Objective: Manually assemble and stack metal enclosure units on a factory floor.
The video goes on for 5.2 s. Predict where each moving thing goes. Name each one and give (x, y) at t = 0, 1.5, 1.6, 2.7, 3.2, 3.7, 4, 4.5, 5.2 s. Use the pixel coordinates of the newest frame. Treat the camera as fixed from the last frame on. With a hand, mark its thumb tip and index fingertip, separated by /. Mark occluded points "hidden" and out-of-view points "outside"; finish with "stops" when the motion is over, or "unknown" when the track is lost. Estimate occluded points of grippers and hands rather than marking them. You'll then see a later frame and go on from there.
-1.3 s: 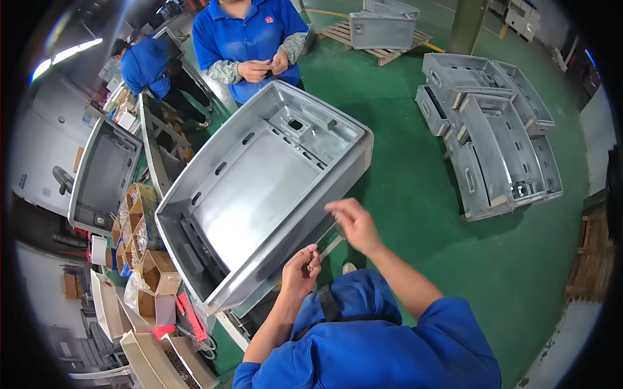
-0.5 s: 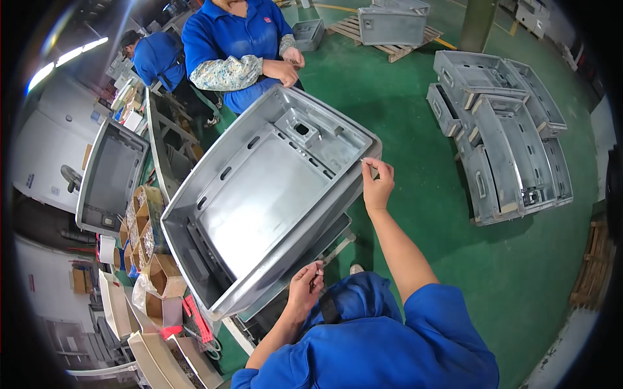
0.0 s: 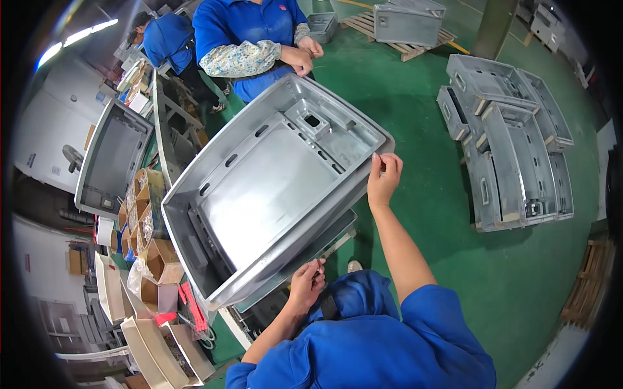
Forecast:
handful of small rivets: (316, 276) (306, 281) (306, 282) (269, 318) (261, 323) (262, 327) stops
small metal rivet: hidden (316, 227) (320, 221) (318, 210) stops
small metal rivet: hidden hidden hidden hidden (253, 315) (268, 259) (270, 255) (266, 257) (265, 258)
left hand: (315, 261)/(323, 262) (300, 266)/(308, 258) (300, 267)/(308, 259) (266, 302)/(273, 295) (258, 316)/(259, 296) (257, 313)/(266, 305) (259, 313)/(267, 306) unknown
right hand: (375, 157)/(378, 159) (322, 232)/(321, 225) (325, 224)/(325, 219) (324, 205)/(329, 205) (264, 313)/(263, 309) (276, 260)/(278, 257) (277, 256)/(279, 254) (273, 256)/(276, 255) (272, 256)/(275, 254)

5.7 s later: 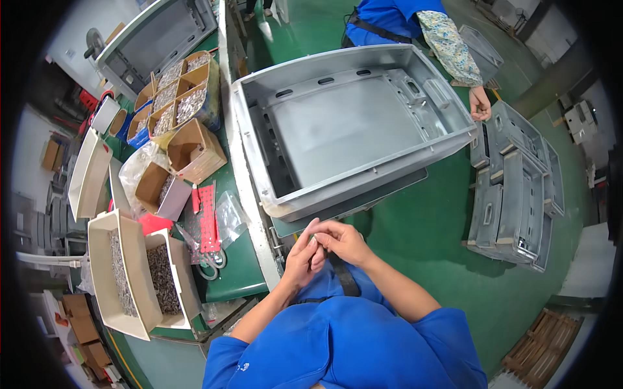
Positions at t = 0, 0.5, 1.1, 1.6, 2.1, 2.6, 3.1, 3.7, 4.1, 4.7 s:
large gray metal enclosure: (349, 131) (349, 131) (349, 131) (349, 131) (349, 131) (349, 131) (350, 129) (347, 136) (346, 131) (352, 156)
handful of small rivets: (313, 253) (286, 262) (291, 269) (285, 265) hidden hidden hidden hidden hidden hidden
small metal rivet: (312, 236) (305, 203) (303, 200) (307, 199) (308, 199) hidden hidden hidden hidden hidden
left hand: (313, 241)/(317, 222) (283, 242)/(294, 235) (290, 251)/(300, 245) (278, 249)/(288, 241) (96, 276)/(96, 263) (144, 256)/(144, 245) (288, 218)/(288, 206) (372, 197)/(358, 178) (378, 188)/(352, 182) (345, 220)/(334, 210)
right hand: (322, 231)/(320, 228) (306, 210)/(309, 207) (303, 204)/(309, 202) (307, 201)/(314, 195) (306, 203)/(313, 200) (305, 202)/(310, 200) (332, 177)/(337, 165) (370, 65)/(369, 52) (364, 62)/(362, 50) (380, 79)/(390, 73)

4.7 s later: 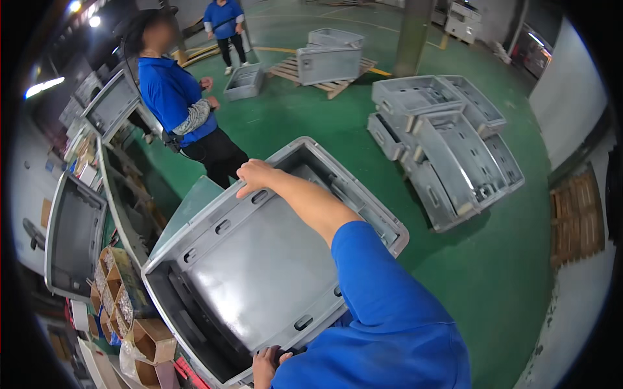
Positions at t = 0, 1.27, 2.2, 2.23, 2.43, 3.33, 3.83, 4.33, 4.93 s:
large gray metal enclosure: (273, 272) (532, 311) (564, 222) (564, 218) (559, 197) (512, 159) (509, 157) (512, 154) (514, 154)
left hand: (290, 354)/(278, 348) (505, 349)/(497, 344) (562, 239)/(557, 235) (563, 236)/(559, 232) (561, 221)/(558, 216) (526, 190)/(524, 189) (521, 191)/(519, 191) (522, 190)/(520, 189) (536, 194)/(530, 191)
right hand: (242, 197)/(248, 180) (555, 304)/(558, 309) (584, 239)/(585, 244) (584, 234)/(585, 238) (576, 198)/(579, 201) (510, 136)/(511, 135) (505, 137)/(506, 136) (506, 136)/(506, 135) (519, 140)/(517, 136)

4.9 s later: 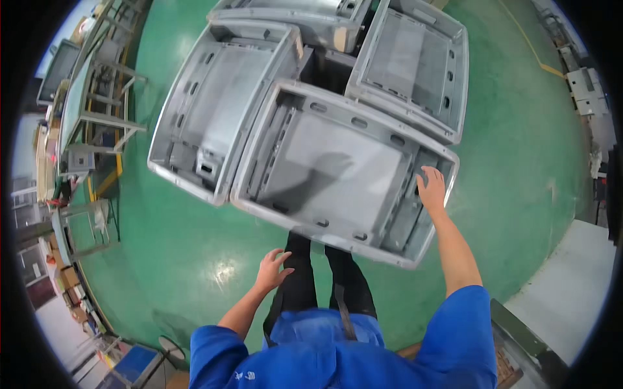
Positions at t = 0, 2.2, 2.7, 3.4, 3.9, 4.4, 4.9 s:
right hand: (418, 178)/(424, 168) (122, 244)/(131, 238) (100, 222)/(108, 218) (85, 174)/(92, 171) (78, 172)/(85, 170) (80, 152)/(86, 150) (79, 150)/(85, 148)

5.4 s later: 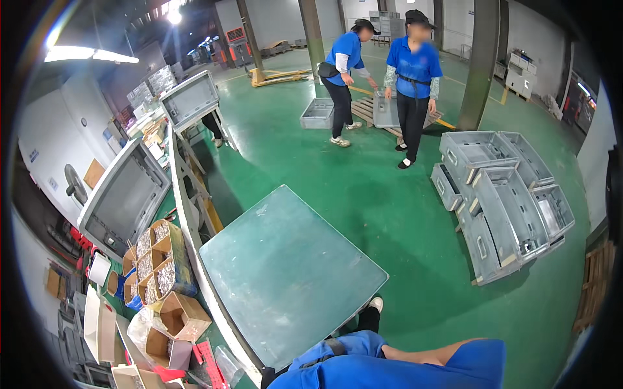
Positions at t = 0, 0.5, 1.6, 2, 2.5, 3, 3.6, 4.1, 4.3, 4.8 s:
left hand: (304, 361)/(301, 345) (298, 364)/(296, 349) (261, 333)/(250, 321) stops
right hand: (354, 356)/(352, 353) (348, 349)/(347, 346) (347, 281)/(349, 268) stops

